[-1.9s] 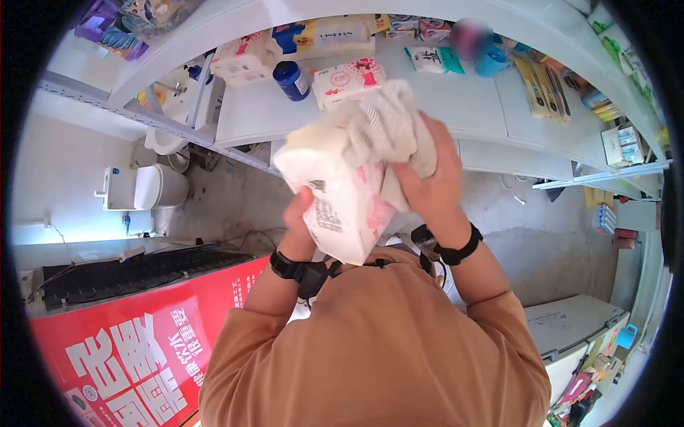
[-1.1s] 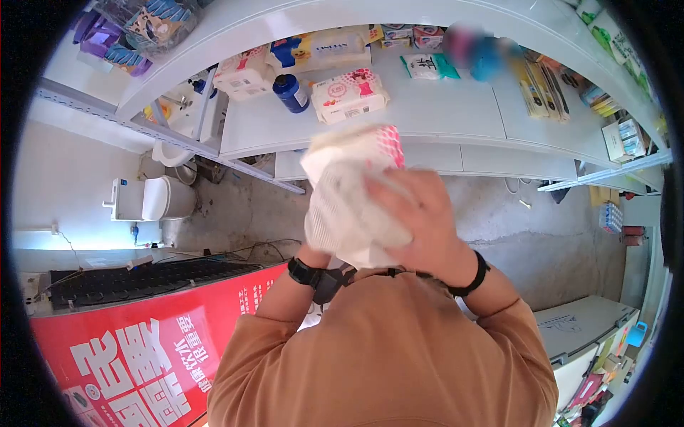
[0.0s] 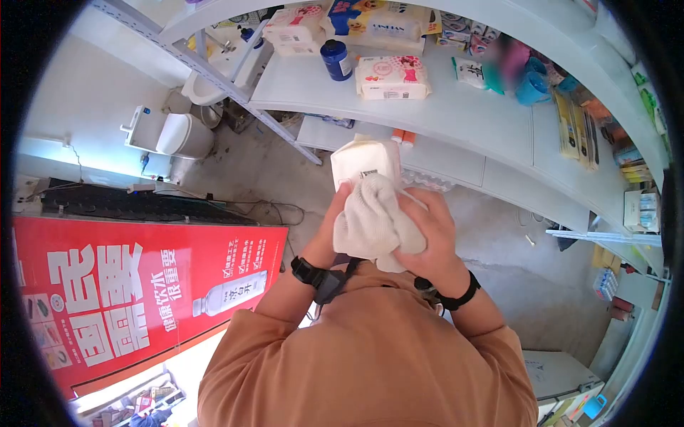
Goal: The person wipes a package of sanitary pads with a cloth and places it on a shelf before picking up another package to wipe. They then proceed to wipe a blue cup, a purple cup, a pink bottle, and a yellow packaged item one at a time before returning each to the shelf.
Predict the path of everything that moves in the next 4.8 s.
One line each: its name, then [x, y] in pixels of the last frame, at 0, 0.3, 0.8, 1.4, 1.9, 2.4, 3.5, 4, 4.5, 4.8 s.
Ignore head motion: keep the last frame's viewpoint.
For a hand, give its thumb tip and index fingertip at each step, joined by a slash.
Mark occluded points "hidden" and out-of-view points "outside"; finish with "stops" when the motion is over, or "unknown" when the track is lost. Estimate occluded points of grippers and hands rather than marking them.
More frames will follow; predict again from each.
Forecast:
off-white cloth: [374, 222] [426, 198] [363, 188] [360, 158] [370, 155] [369, 170] [303, 196] [333, 206] [379, 173] [407, 213]
pink and white sanitary pad pack: [366, 176] [376, 192] [353, 188] [335, 179] [345, 170] [341, 181] [339, 153] [339, 163] [341, 185] [348, 184]
left hand: [350, 191]/[371, 174] [356, 188]/[362, 167] [331, 177]/[352, 158] [310, 170]/[331, 148] [325, 174]/[326, 134] [315, 152]/[348, 156] [298, 158]/[337, 157] [319, 178]/[329, 148] [324, 181]/[335, 148] [311, 157]/[345, 160]
right hand: [395, 234]/[401, 193] [422, 214]/[439, 181] [375, 213]/[376, 166] [358, 185]/[370, 142] [368, 186]/[378, 142] [378, 192]/[402, 159] [330, 220]/[332, 176] [339, 229]/[357, 186] [379, 201]/[403, 157] [404, 215]/[421, 178]

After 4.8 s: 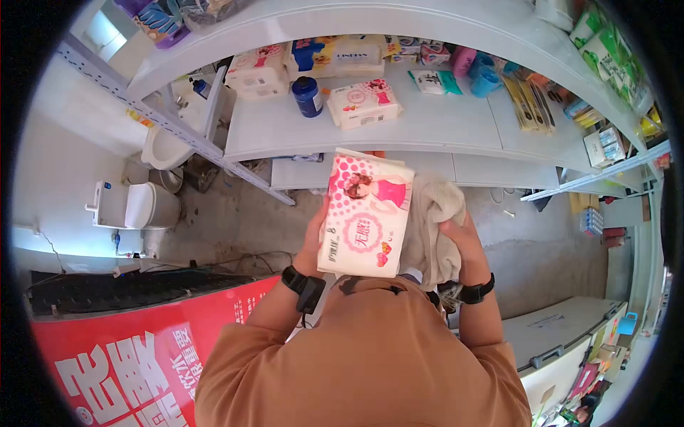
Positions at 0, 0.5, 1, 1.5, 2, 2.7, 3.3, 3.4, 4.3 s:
off-white cloth: [436, 222] [445, 225] [476, 218] [480, 236] [460, 235] [441, 257] [425, 238] [405, 221] [320, 204]
pink and white sanitary pad pack: [367, 213] [392, 206] [376, 88] [368, 87] [361, 90] stops
pink and white sanitary pad pack: [256, 65] [256, 65] [256, 65] [256, 65] [260, 71] [265, 76] [299, 153] [318, 196] [272, 238]
left hand: [330, 196]/[360, 191] [380, 218]/[374, 185] [364, 83]/[360, 71] [353, 76]/[350, 57] [262, 73]/[256, 55] [263, 91]/[268, 55] [314, 169]/[281, 136] [323, 206]/[321, 172] [274, 234]/[297, 213]
right hand: [439, 224]/[435, 189] [455, 217]/[441, 195] [482, 215]/[477, 188] [487, 235]/[498, 216] [458, 242]/[474, 216] [436, 260]/[459, 239] [412, 251]/[435, 219] [393, 241]/[415, 206] [312, 230]/[330, 191]

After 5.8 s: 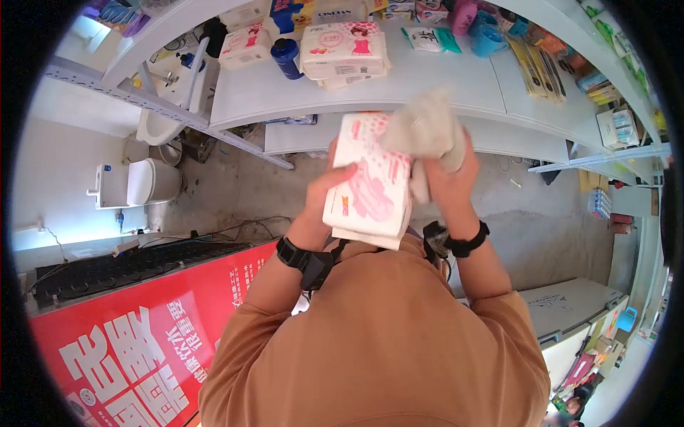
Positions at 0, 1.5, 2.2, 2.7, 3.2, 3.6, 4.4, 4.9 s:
off-white cloth: [425, 133] [398, 135] [371, 131] [340, 139] [366, 123] [330, 168] [298, 222] [341, 159]
pink and white sanitary pad pack: [369, 179] [350, 159] [327, 149] [315, 150] [315, 148] [316, 154] [307, 152] [301, 145]
left hand: [349, 164]/[365, 148] [334, 155]/[359, 145] [296, 139]/[336, 128] [280, 138]/[324, 127] [266, 142]/[304, 126] [271, 145]/[302, 133] [265, 154]/[301, 141] [274, 144]/[281, 121]
right hand: [422, 153]/[443, 124] [397, 153]/[410, 113] [378, 144]/[394, 106] [352, 157]/[356, 115] [362, 138]/[382, 97] [340, 182]/[341, 142] [315, 221]/[302, 185] [344, 178]/[352, 138]

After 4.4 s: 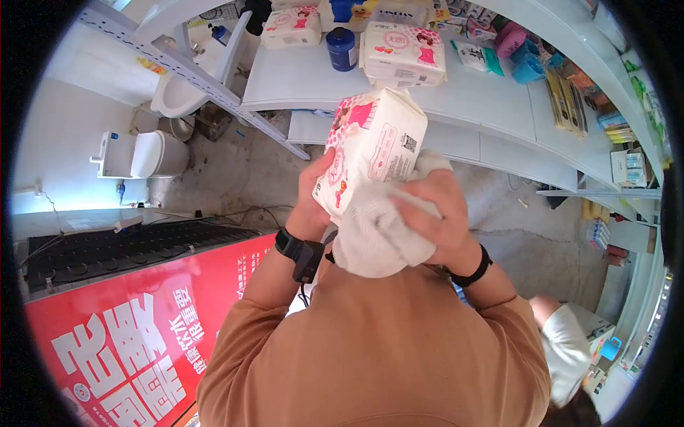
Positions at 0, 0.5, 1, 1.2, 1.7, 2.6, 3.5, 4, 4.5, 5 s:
off-white cloth: [379, 230] [410, 168] [454, 192] [454, 198] [477, 224] [435, 208] [377, 133] [352, 143] [378, 152] [362, 176]
pink and white sanitary pad pack: [369, 153] [362, 144] [410, 141] [424, 135] [417, 31] [402, 28] stops
pink and white sanitary pad pack: [291, 27] [291, 27] [291, 27] [291, 27] [291, 27] [296, 30] [310, 112] [348, 120] [383, 105] [355, 112]
left hand: [332, 148]/[369, 141] [343, 139]/[348, 115] [398, 138]/[379, 97] [423, 157]/[407, 83] [418, 46]/[439, 19] [301, 39]/[306, 14] [269, 103]/[282, 98] [341, 137]/[350, 119] [367, 114]/[384, 112] [332, 107]/[368, 106]
right hand: [392, 230]/[396, 194] [409, 187]/[424, 149] [442, 198]/[452, 159] [442, 205]/[453, 166] [468, 225]/[485, 201] [428, 216]/[445, 192] [371, 143]/[387, 105] [370, 151]/[377, 110] [395, 169]/[400, 121] [387, 182]/[381, 135]

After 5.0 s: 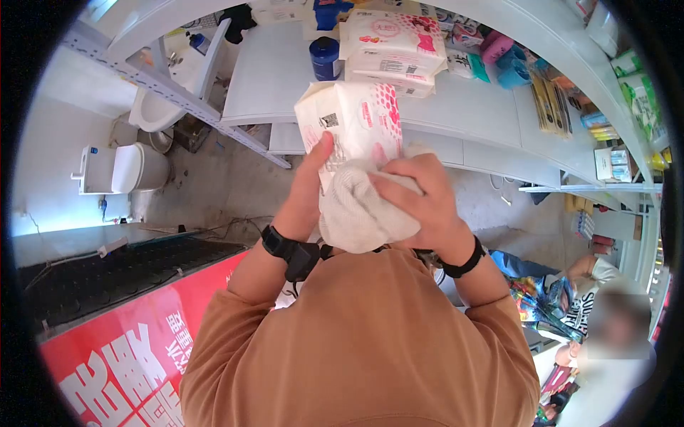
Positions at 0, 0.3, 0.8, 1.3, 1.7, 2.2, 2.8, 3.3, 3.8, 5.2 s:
off-white cloth: [363, 208] [427, 137] [402, 220] [386, 227] [403, 228] [462, 196] [392, 204] [383, 208] [352, 202] [454, 177]
pink and white sanitary pad pack: [352, 137] [356, 160] [372, 160] [368, 158] [365, 166] [384, 171] [371, 176] [352, 173] [301, 168] [379, 164]
left hand: [328, 132]/[363, 127] [317, 152]/[349, 130] [337, 161]/[357, 147] [334, 166]/[360, 150] [320, 162]/[358, 149] [339, 150]/[380, 144] [347, 188]/[373, 182] [311, 168]/[357, 161] [256, 164]/[302, 150] [326, 157]/[354, 143]
right hand: [388, 212]/[384, 166] [426, 156]/[443, 115] [418, 223]/[421, 182] [410, 232]/[422, 184] [409, 234]/[424, 189] [436, 195]/[464, 150] [396, 219]/[412, 180] [389, 225]/[405, 181] [354, 225]/[368, 178] [457, 176]/[454, 140]

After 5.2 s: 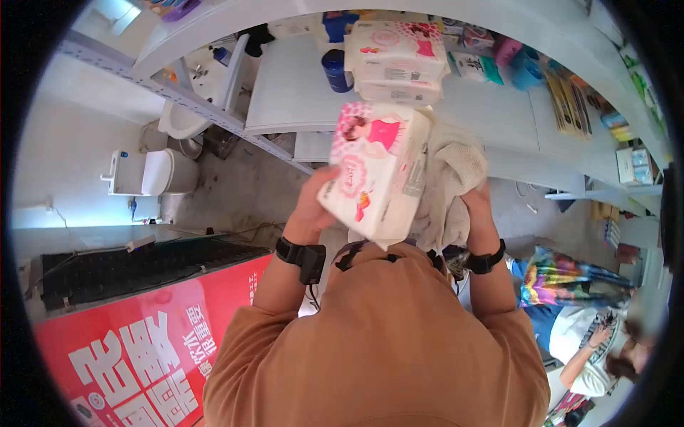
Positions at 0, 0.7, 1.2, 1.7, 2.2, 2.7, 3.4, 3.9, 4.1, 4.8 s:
off-white cloth: [451, 181] [386, 191] [401, 208] [403, 232] [392, 221] [428, 219] [421, 224] [428, 214] [446, 217] [478, 204]
pink and white sanitary pad pack: [398, 76] [398, 76] [398, 76] [398, 76] [398, 76] [398, 76] [398, 76] [398, 76] [398, 76] [402, 53]
pink and white sanitary pad pack: [397, 46] [397, 46] [397, 46] [397, 46] [404, 49] [282, 56] [280, 47] [281, 36] stops
pink and white sanitary pad pack: [376, 171] [319, 180] [282, 58] stops
left hand: [326, 165]/[355, 151] [323, 183]/[304, 146] [287, 72]/[289, 40] [294, 55]/[297, 33] [398, 71]/[411, 35] [282, 73]/[273, 45] [273, 57]/[269, 36] [403, 213]/[423, 178] [420, 179]/[448, 140] [367, 62]/[376, 36]
right hand: [453, 181]/[452, 144] [390, 207]/[380, 169] [393, 214]/[413, 187] [393, 238]/[420, 212] [390, 234]/[410, 201] [423, 225]/[439, 201] [413, 230]/[435, 209] [420, 224]/[446, 201] [436, 225]/[462, 203] [480, 200]/[491, 187]

